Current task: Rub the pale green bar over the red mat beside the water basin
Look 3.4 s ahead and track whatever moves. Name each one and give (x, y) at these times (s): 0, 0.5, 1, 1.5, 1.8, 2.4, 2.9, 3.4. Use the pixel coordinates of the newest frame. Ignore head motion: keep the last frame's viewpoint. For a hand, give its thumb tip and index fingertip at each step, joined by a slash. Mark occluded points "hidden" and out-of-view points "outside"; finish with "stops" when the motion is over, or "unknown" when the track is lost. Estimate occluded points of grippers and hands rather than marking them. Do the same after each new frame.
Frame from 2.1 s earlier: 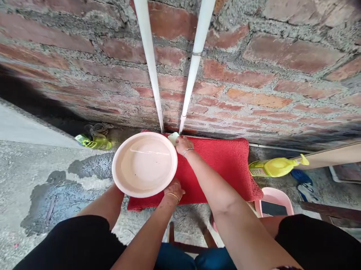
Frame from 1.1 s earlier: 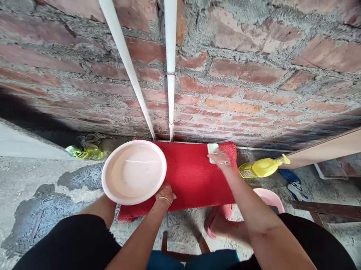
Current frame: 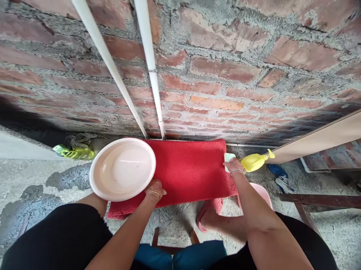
pale green bar: hidden (173, 159) (200, 158) (220, 164) (172, 166) (214, 168) (207, 175) (198, 178)

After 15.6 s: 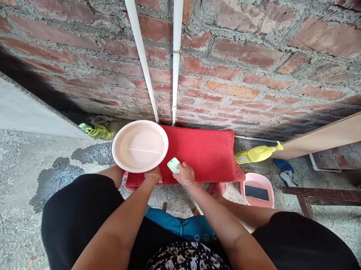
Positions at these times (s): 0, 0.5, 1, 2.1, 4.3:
pale green bar: (174, 166) (221, 167) (201, 171) (238, 176) (171, 143)
right hand: (174, 175)/(177, 168) (218, 173)/(223, 171) (198, 180)/(203, 175) (229, 180)/(234, 183) (166, 152)/(169, 150)

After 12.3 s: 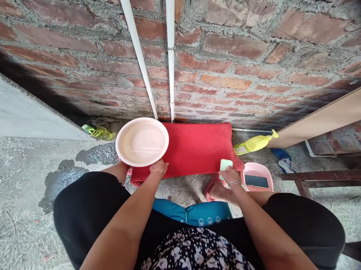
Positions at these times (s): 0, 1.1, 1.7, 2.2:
pale green bar: (226, 167) (240, 162) (240, 169) (180, 149)
left hand: (168, 163)/(162, 161) (169, 172)/(160, 161) stops
right hand: (218, 171)/(224, 171) (233, 167)/(238, 168) (235, 174)/(241, 172) (181, 158)/(183, 151)

